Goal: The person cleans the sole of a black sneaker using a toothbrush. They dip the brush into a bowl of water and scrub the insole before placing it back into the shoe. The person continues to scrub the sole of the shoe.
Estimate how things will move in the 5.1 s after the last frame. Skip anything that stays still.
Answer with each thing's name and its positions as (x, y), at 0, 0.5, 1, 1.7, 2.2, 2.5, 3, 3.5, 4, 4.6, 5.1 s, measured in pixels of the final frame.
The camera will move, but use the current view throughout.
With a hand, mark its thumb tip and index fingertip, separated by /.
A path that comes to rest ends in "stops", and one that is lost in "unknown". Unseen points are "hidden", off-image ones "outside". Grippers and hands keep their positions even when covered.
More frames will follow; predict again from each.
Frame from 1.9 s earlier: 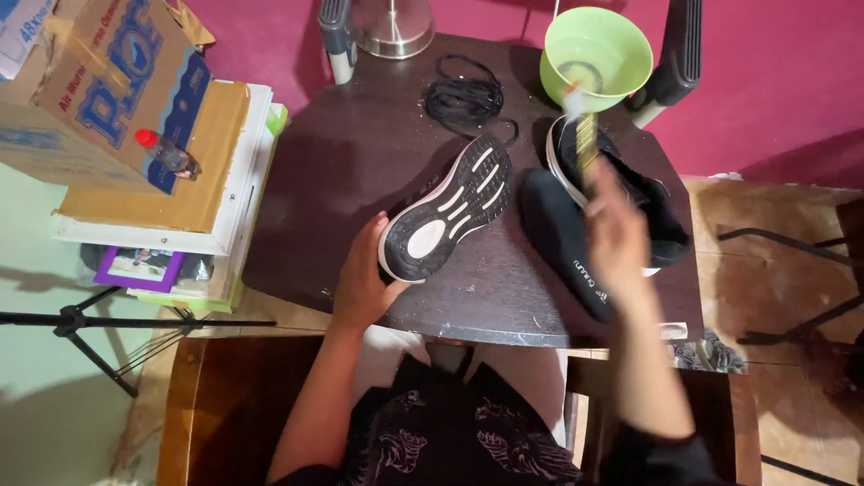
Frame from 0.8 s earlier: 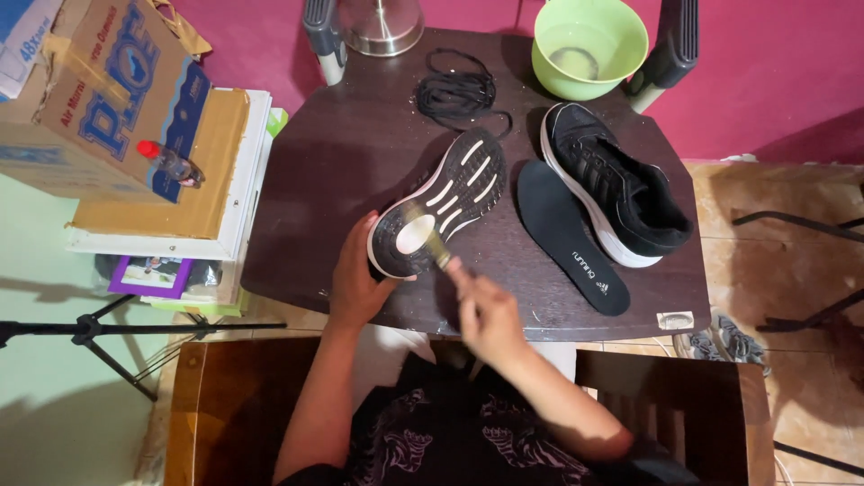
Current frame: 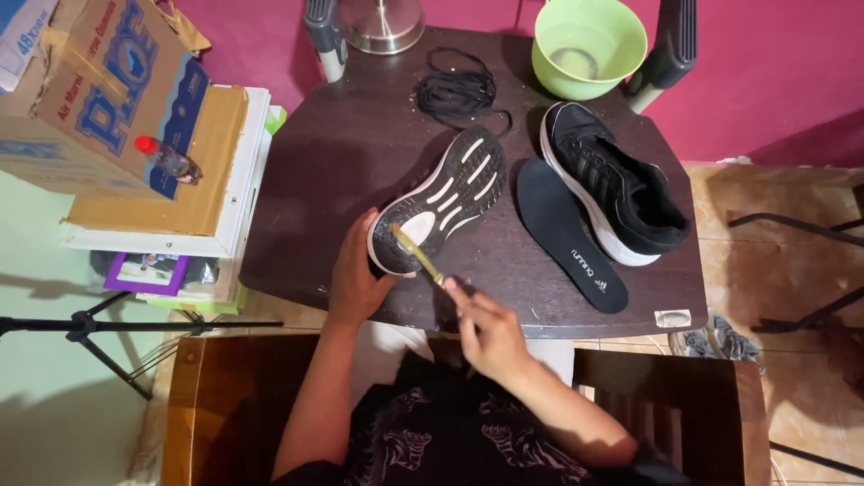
yellow toothbrush: (431, 269) (449, 267) (443, 280) (441, 270) (481, 252) (462, 260) (446, 221) (453, 214) (452, 251) (444, 279) (464, 266)
right hand: (463, 315)/(444, 299) (482, 312)/(462, 291) (478, 320)/(460, 301) (474, 304)/(457, 285) (507, 294)/(491, 267) (489, 299)/(471, 276) (474, 265)/(457, 240) (482, 257)/(464, 235) (483, 293)/(465, 272) (475, 315)/(467, 324) (495, 303)/(478, 283)

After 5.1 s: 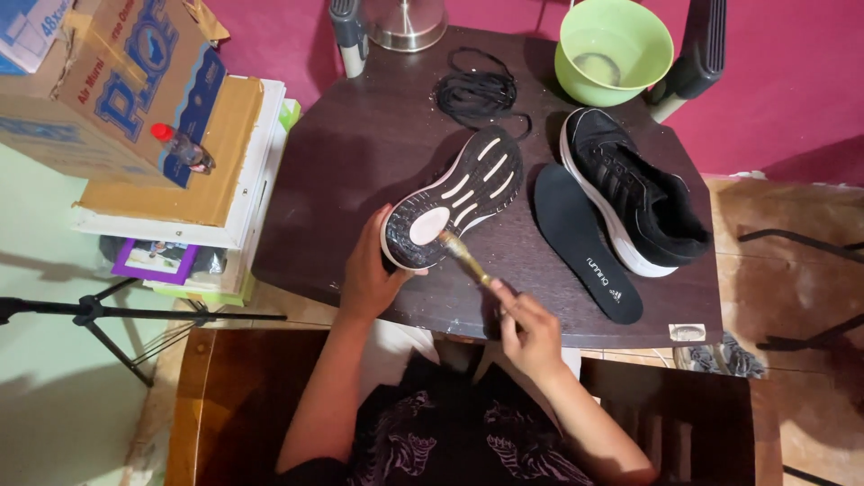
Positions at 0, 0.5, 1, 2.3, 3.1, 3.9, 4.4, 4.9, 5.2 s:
black sneaker with white trim: (454, 198) (456, 199) (456, 198) (454, 198) (456, 200) (458, 201) (456, 200) (457, 200) (456, 244)
yellow toothbrush: (478, 271) (494, 244) (504, 239) (472, 217) (499, 185) (531, 165) (512, 183) (532, 180) (497, 210)
left hand: (425, 262)/(391, 205) (432, 268)/(391, 206) (429, 265)/(391, 207) (426, 264)/(388, 207) (429, 271)/(389, 208) (430, 269)/(391, 206) (428, 269)/(390, 206) (430, 270)/(390, 208) (442, 330)/(411, 265)
right hand: (508, 310)/(492, 290) (518, 286)/(502, 262) (529, 284)/(515, 251) (507, 263)/(488, 235) (528, 235)/(512, 215) (544, 213)/(536, 179) (538, 236)/(523, 201) (549, 232)/(539, 196) (517, 265)/(503, 225)

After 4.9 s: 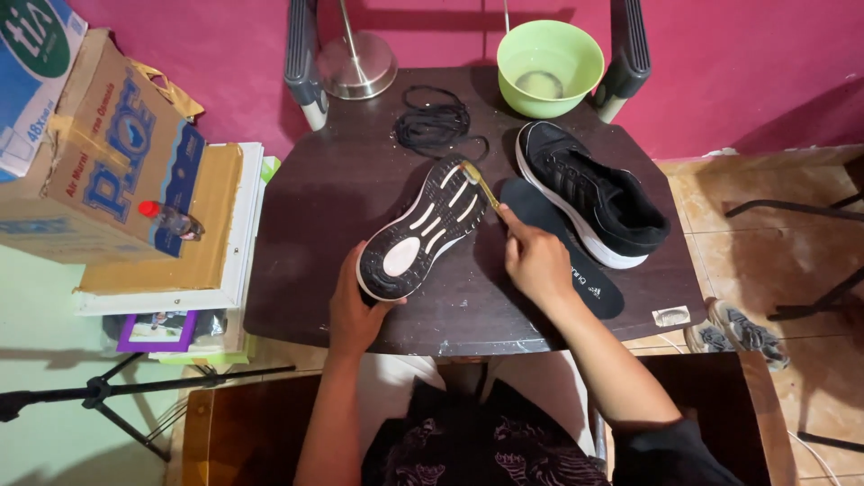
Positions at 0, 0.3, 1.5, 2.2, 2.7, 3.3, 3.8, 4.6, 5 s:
black sneaker with white trim: (424, 227) (432, 268) (443, 276) stops
yellow toothbrush: (491, 197) (460, 231) (455, 240) (456, 253) (451, 240) (451, 231) (457, 257) (449, 232) (459, 263)
left hand: (409, 297)/(362, 245) (432, 353)/(391, 295) (422, 243)/(414, 209) (424, 241)/(413, 204) (421, 238)/(407, 207) (421, 240)/(410, 205) stops
right hand: (516, 242)/(502, 211) (487, 280)/(468, 244) (462, 296)/(463, 260) (472, 310)/(463, 265) (476, 307)/(457, 250) (468, 289)/(459, 247) (475, 318)/(466, 273) (463, 288)/(457, 247) (485, 334)/(472, 287)

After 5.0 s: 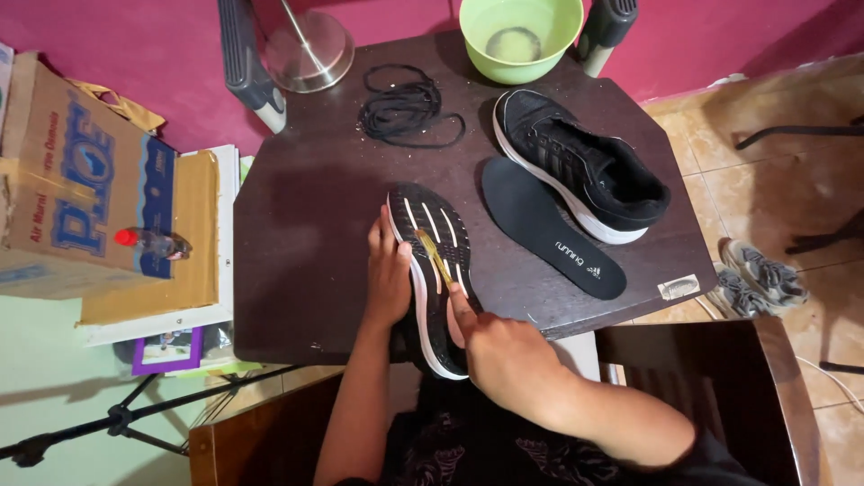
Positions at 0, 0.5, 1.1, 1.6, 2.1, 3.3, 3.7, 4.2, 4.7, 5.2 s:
yellow toothbrush: (443, 269) (435, 247) (431, 243) (420, 217) (425, 225) (421, 220) (427, 236) (438, 258) (436, 249) (433, 236)
right hand: (478, 343)/(460, 292) (463, 311)/(447, 260) (463, 310)/(443, 260) (443, 269)/(431, 228) (449, 276)/(435, 235) (443, 265)/(432, 228) (450, 294)/(437, 248) (467, 328)/(451, 281) (464, 316)/(446, 264) (453, 287)/(442, 249)

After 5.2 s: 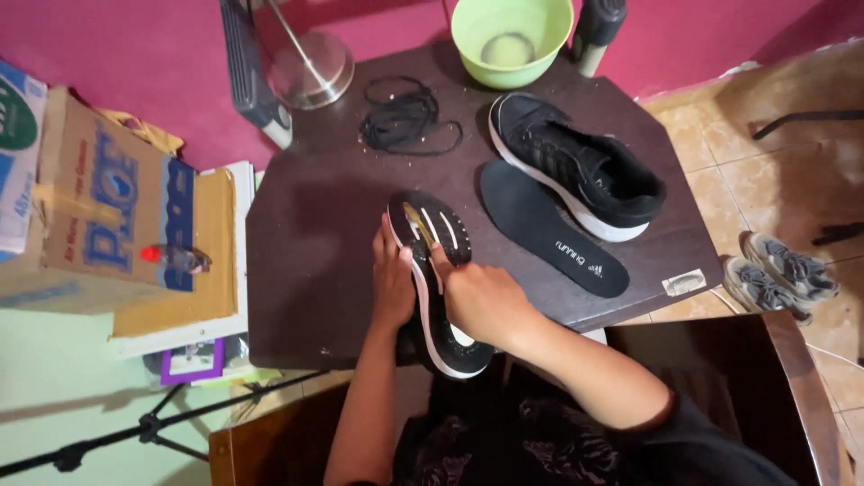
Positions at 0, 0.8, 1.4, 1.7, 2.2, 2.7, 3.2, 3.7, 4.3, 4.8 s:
yellow toothbrush: (429, 238) (426, 230) (451, 272) (431, 237) (438, 257) (434, 256) (422, 225) (422, 214) (448, 229) (471, 234)
right hand: (450, 287)/(440, 250) (445, 278)/(436, 236) (490, 340)/(467, 287) (459, 301)/(445, 246) (472, 325)/(452, 272) (459, 313)/(445, 265) (444, 273)/(433, 236) (441, 262)/(429, 222) (464, 288)/(455, 241) (486, 282)/(480, 243)

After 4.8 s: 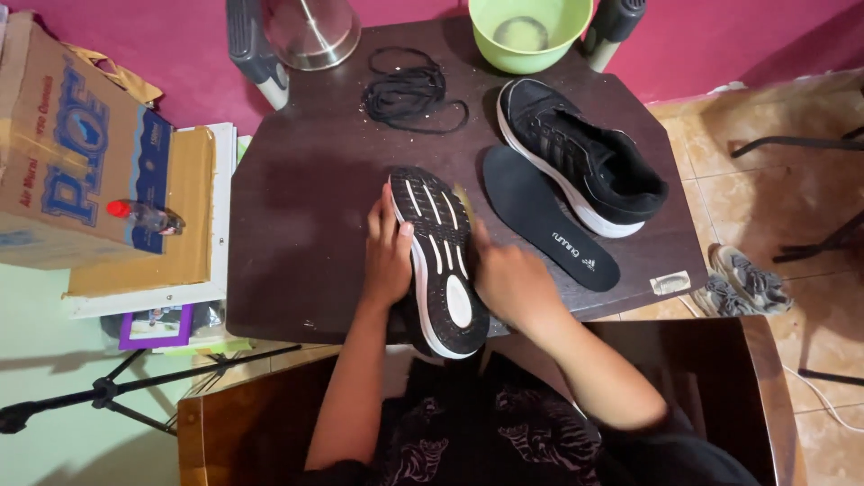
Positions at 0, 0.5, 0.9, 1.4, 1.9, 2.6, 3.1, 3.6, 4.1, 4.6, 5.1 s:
yellow toothbrush: (473, 217) (474, 231) (474, 255) (498, 307) (469, 271) (469, 303) (455, 275) (482, 269) (478, 263) (483, 260) (502, 281)
right hand: (485, 268)/(480, 228) (493, 290)/(482, 245) (495, 323)/(484, 264) (541, 381)/(516, 319) (493, 341)/(484, 281) (505, 379)/(484, 313) (490, 354)/(468, 290) (512, 340)/(493, 284) (506, 340)/(491, 280) (515, 324)/(495, 273) (546, 322)/(522, 316)

